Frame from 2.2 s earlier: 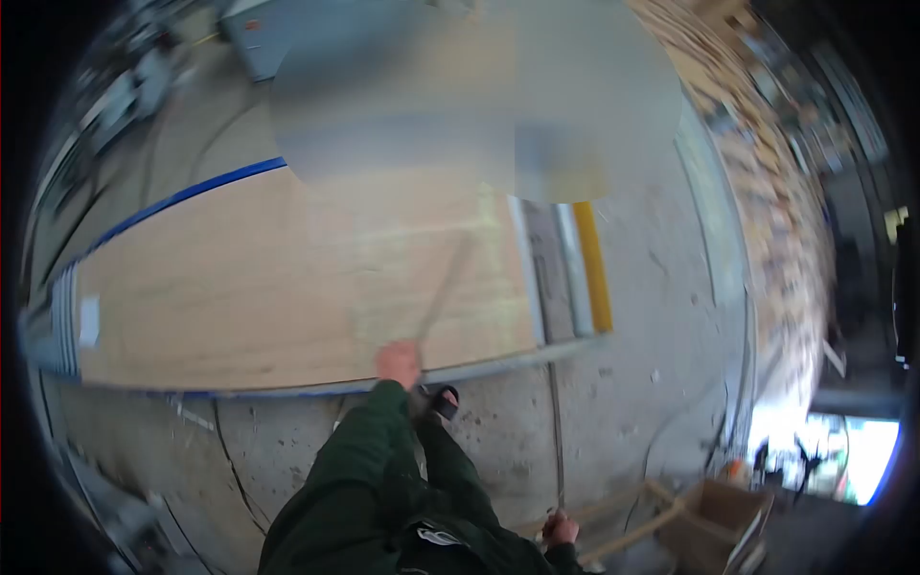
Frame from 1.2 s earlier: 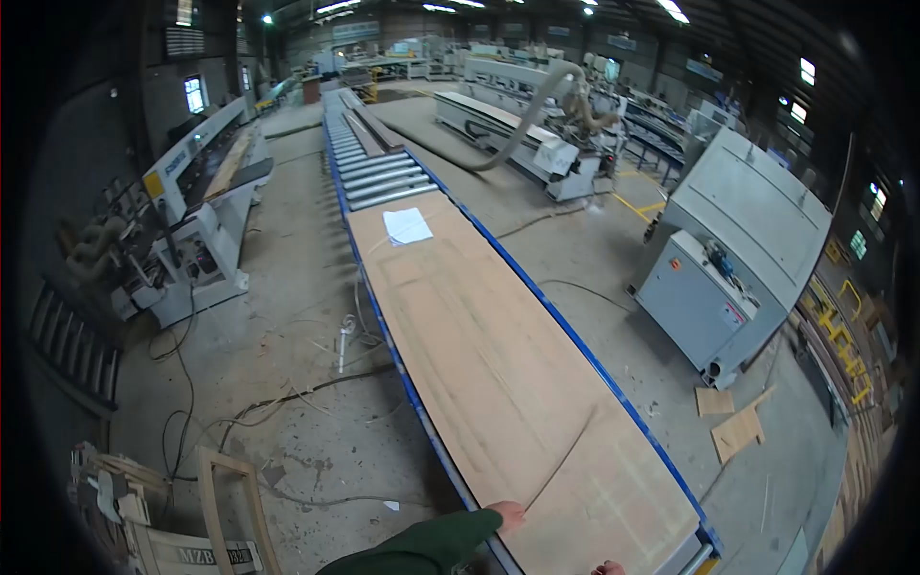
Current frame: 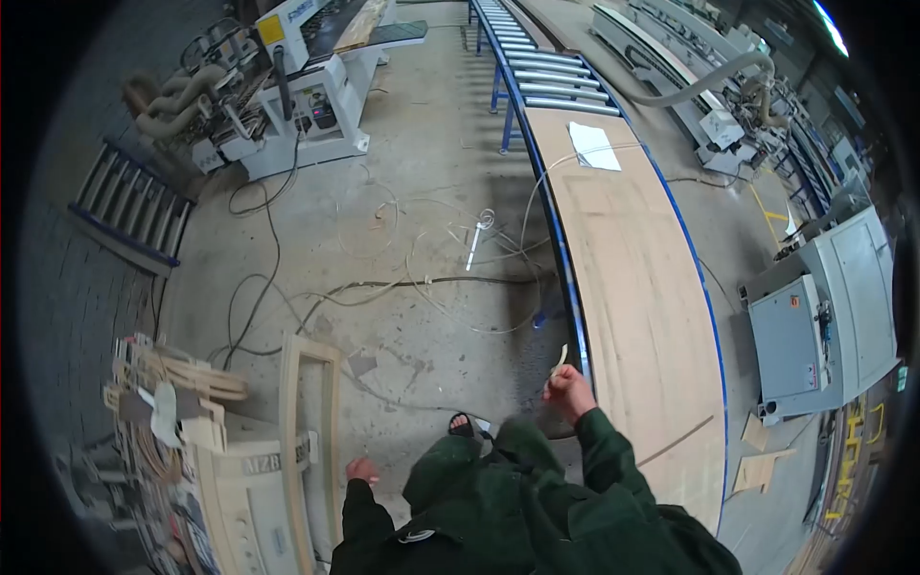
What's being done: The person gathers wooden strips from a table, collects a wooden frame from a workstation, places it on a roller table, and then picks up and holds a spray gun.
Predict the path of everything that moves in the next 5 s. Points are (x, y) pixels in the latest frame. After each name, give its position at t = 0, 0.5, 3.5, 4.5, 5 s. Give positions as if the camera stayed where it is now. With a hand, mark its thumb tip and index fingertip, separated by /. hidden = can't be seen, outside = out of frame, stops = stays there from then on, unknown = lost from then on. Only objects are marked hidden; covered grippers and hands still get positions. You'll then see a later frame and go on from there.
short tan strip piece: (559, 362) (513, 213) outside outside outside
left hand: (370, 458)/(371, 461) (369, 301)/(369, 307) (415, 1)/(413, 5) outside outside
right hand: (553, 380)/(555, 375) (515, 219)/(515, 222) outside outside outside

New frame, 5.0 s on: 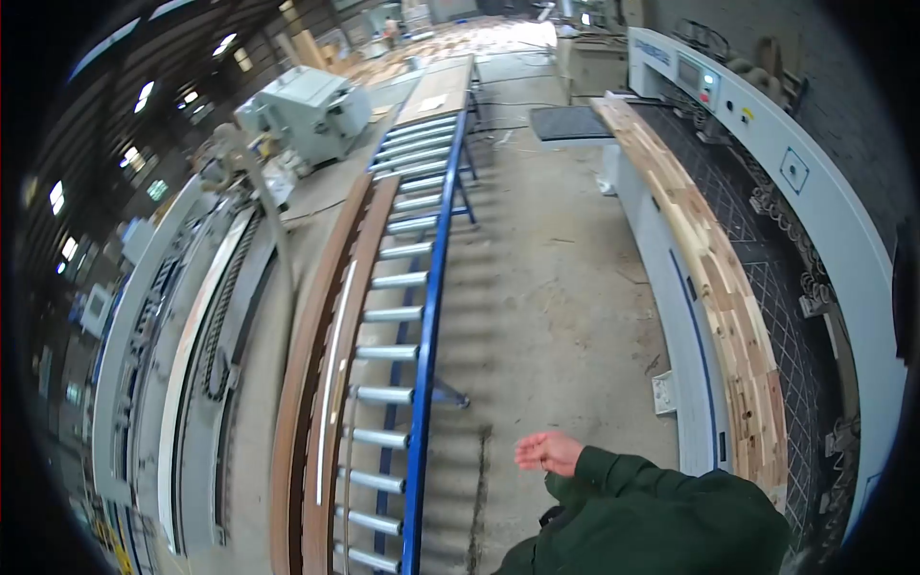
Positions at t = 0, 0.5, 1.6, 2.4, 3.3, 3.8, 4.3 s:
short tan strip piece: (542, 457) (562, 263) (527, 82) hidden hidden hidden hidden
left hand: (440, 558)/(437, 552) (443, 388)/(442, 389) (456, 175)/(455, 180) (488, 96)/(487, 96) (502, 66)/(502, 68) (510, 64)/(510, 67) (502, 61)/(500, 62)
right hand: (527, 454)/(520, 446) (559, 246)/(558, 247) (522, 81)/(523, 83) (549, 61)/(548, 64) (546, 47)/(549, 49) stops

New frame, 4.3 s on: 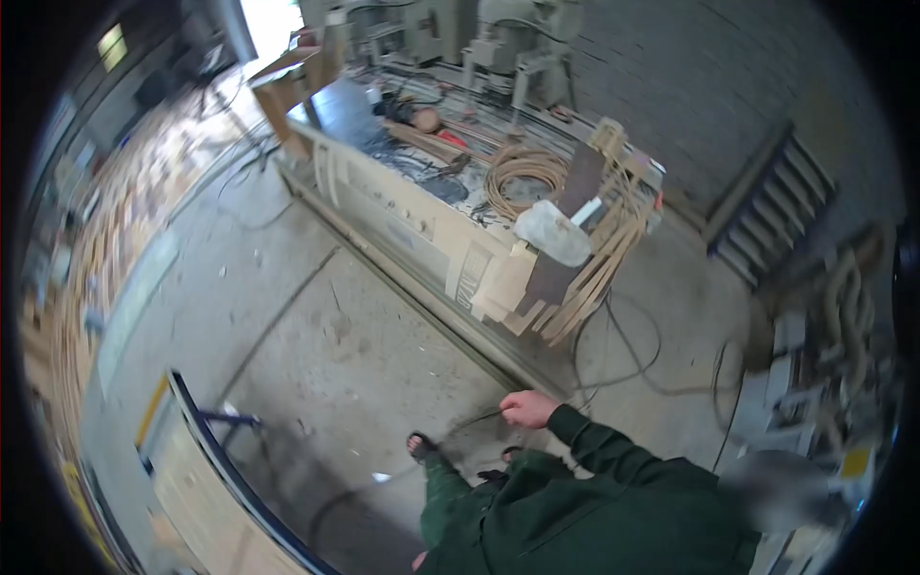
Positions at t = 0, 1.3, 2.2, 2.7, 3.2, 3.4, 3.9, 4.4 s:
long narrow wooden frames (stacked): (575, 230) (575, 230) (575, 230) (575, 230) (575, 230) (575, 230) (575, 230) (567, 208)
dark brown flat board: (571, 223) (571, 207) (472, 157) (447, 156) (458, 144) stops
white plastic scoop with handle: (553, 233) (557, 228) (443, 171) (430, 174) (441, 162) stops
coil of tan edge banding: (525, 183) (525, 183) (525, 183) (525, 183) (525, 183) (525, 183) (529, 170) (500, 120)
left hand: (409, 554)/(403, 555) (535, 227)/(524, 220) (436, 163)/(441, 159) (427, 166)/(429, 163) (444, 163)/(437, 142) (490, 203)/(508, 168) (522, 200)/(523, 194) (503, 137)/(498, 135)
right hand: (507, 416)/(504, 413) (566, 266)/(566, 267) (507, 226)/(513, 228) (535, 282)/(548, 285) (543, 270)/(558, 277) (545, 258)/(556, 262) (549, 279)/(556, 280) (539, 254)/(557, 261)

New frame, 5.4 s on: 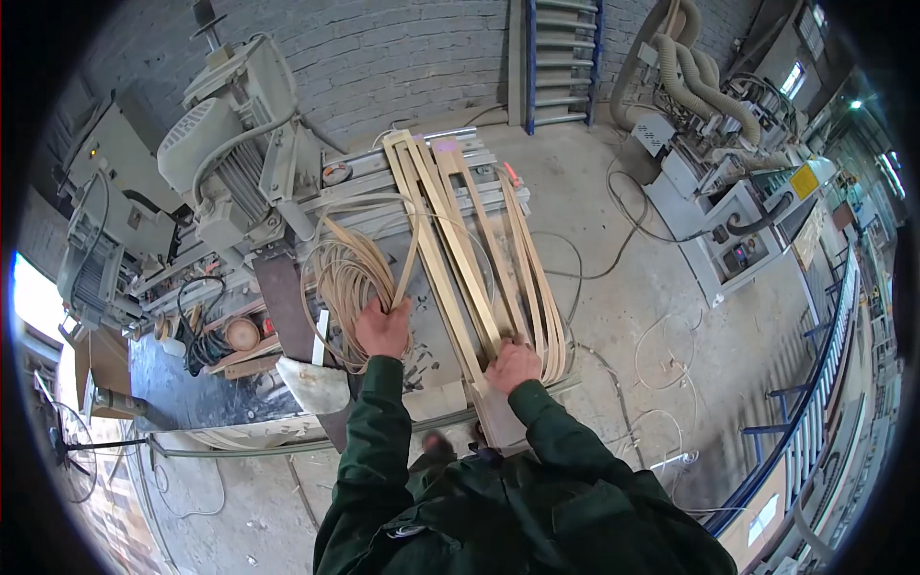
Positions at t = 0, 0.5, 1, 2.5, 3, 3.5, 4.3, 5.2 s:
long narrow wooden frames (stacked): (447, 273) (457, 265) (459, 268) (420, 229) (266, 473) outside outside hidden
coil of tan edge banding: (354, 292) (354, 297) (366, 302) (384, 306) (384, 306) (384, 306) hidden hidden
left hand: (407, 300)/(393, 297) (406, 313)/(392, 313) (412, 318)/(399, 323) (458, 338)/(460, 292) outside outside outside unknown
right hand: (494, 362)/(507, 347) (495, 354)/(509, 349) (502, 351)/(507, 338) (596, 410)/(574, 391) (479, 515)/(455, 510) outside outside outside

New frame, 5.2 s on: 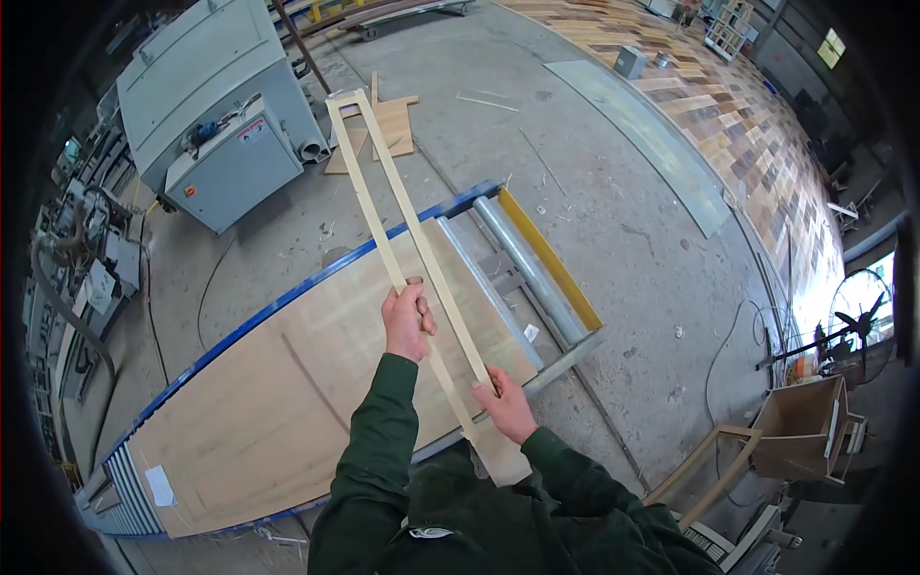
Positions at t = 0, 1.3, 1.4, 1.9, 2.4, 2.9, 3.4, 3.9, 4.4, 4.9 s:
long narrow wooden frames (stacked): (417, 280) (423, 320) (425, 321) (448, 314) (442, 321) (438, 329) (436, 326) (435, 328) (425, 333) (419, 334)
left hand: (418, 285)/(419, 281) (392, 342)/(390, 335) (394, 344)/(393, 337) (390, 350)/(388, 347) (392, 352)/(390, 341) stops
right hand: (475, 388)/(478, 373) (528, 324)/(535, 318) (524, 312)/(538, 301) (504, 285)/(520, 267) (506, 280)/(517, 270) (510, 284)/(521, 275) (513, 292)/(520, 274) (509, 286)/(519, 280) stops

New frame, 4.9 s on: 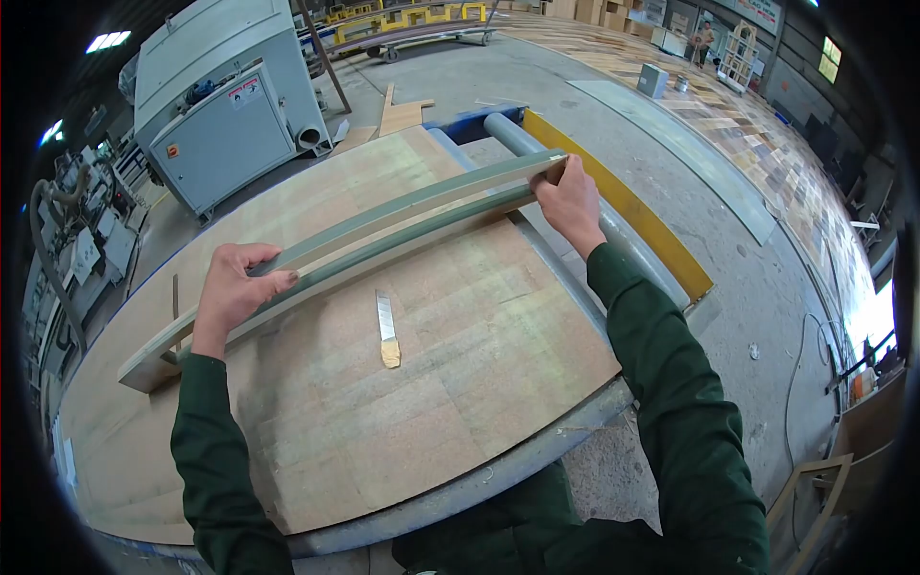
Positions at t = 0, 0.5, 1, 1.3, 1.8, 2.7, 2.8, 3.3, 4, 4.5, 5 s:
long narrow wooden frames (stacked): (345, 247) (363, 237) (365, 239) (372, 233) (290, 281) (289, 277) (290, 278) (313, 263) (351, 244) stops
left hand: (288, 277)/(285, 268) (290, 277)/(285, 268) (290, 274)/(286, 268) (295, 274)/(288, 262) (286, 266)/(278, 253) (287, 269)/(281, 255) (286, 269)/(281, 255) (289, 278)/(277, 232) (225, 403)/(199, 341) (318, 505)/(284, 457) (309, 520)/(270, 466)
right hand: (535, 175)/(560, 170) (552, 179)/(562, 152) (553, 177)/(545, 162) (555, 178)/(547, 164) (529, 174)/(546, 165) (533, 171)/(555, 167) (533, 171)/(556, 167) (538, 174)/(560, 168) (618, 148)/(654, 133) (651, 144)/(662, 142) (762, 319)/(759, 309)

